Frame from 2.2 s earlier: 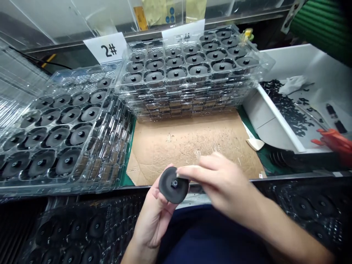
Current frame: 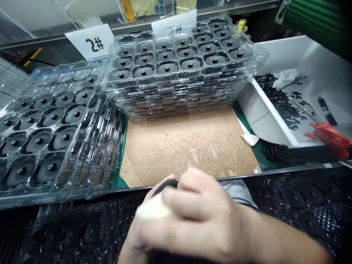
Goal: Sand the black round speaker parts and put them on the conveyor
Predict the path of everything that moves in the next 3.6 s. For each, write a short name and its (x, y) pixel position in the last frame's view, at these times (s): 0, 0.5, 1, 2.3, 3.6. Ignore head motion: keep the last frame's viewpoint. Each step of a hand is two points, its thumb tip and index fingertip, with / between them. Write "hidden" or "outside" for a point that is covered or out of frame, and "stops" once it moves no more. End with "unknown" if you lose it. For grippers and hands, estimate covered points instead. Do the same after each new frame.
black round speaker part: hidden (149, 196) (159, 189) (188, 228) (200, 167)
white wedge-shaped sanding sponge: (153, 208) (180, 153) stops
right hand: (166, 219)/(147, 212) (184, 156)/(180, 147) (196, 170)/(191, 157) (182, 259)/(177, 256) (208, 167)/(206, 183)

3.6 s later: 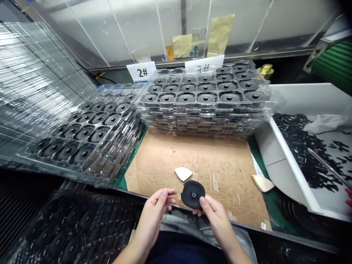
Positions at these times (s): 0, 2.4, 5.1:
left hand: (167, 190)/(175, 193) outside/(27, 253) unknown
right hand: (200, 198)/(196, 214) (183, 196)/(186, 191) outside/(146, 257)

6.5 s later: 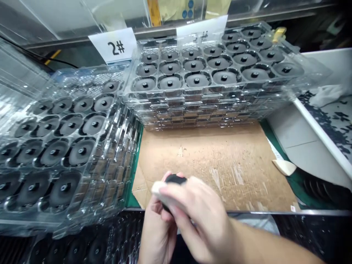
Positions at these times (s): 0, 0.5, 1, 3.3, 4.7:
black round speaker part: (174, 185) (198, 209) hidden (175, 247) hidden
white wedge-shaped sanding sponge: (166, 194) (222, 206) outside outside hidden
left hand: (170, 204)/(168, 179) (189, 227)/(186, 185) unknown
right hand: (183, 214)/(166, 197) (224, 225)/(204, 208) outside/(211, 252) outside outside

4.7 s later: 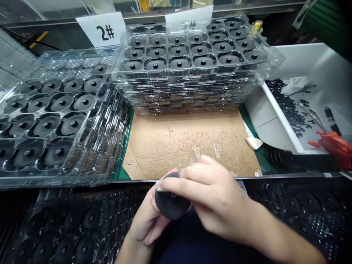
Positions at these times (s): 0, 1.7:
right hand: (188, 194)/(164, 192) (199, 213)/(180, 201)

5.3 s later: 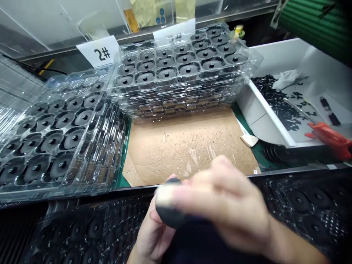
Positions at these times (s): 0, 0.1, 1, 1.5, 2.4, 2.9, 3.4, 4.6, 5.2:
black round speaker part: (171, 207) (175, 219) (165, 192) (157, 199) (173, 202) (177, 227) (167, 200) (158, 194) (162, 201)
white wedge-shaped sanding sponge: (166, 196) (153, 204) (179, 171) (152, 213) (204, 166) (155, 204) (198, 175) (160, 214) (153, 212)
left hand: (159, 201)/(170, 177) (160, 201)/(169, 177) (153, 205)/(159, 176) (150, 208)/(154, 177) (154, 214)/(170, 179) (164, 208)/(173, 178) (150, 211)/(163, 178) (151, 206)/(154, 176) unknown
right hand: (190, 195)/(170, 184) (180, 208)/(156, 206) (186, 176)/(174, 162) (172, 226)/(150, 214) (209, 171)/(198, 163) (178, 201)/(158, 201) (203, 178)/(192, 171) (167, 222)/(148, 214) (172, 223)/(151, 224)

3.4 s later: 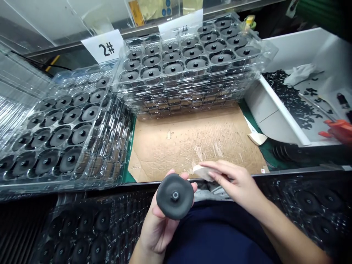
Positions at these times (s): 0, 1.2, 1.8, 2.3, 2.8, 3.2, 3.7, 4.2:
black round speaker part: (175, 197) (165, 190) (170, 197) (175, 205) (164, 191) (174, 188) (175, 204) (182, 203)
white wedge-shaped sanding sponge: (205, 172) (170, 210) (164, 208) (188, 150) (188, 153) stops
left hand: (159, 207)/(170, 175) (159, 201)/(160, 172) unknown
right hand: (210, 175)/(199, 168) (177, 218)/(158, 210) (185, 220)/(162, 220) (191, 150)/(181, 144) (194, 165)/(183, 166) (197, 176)/(190, 172) (185, 213)/(180, 203) (193, 212)/(187, 202)

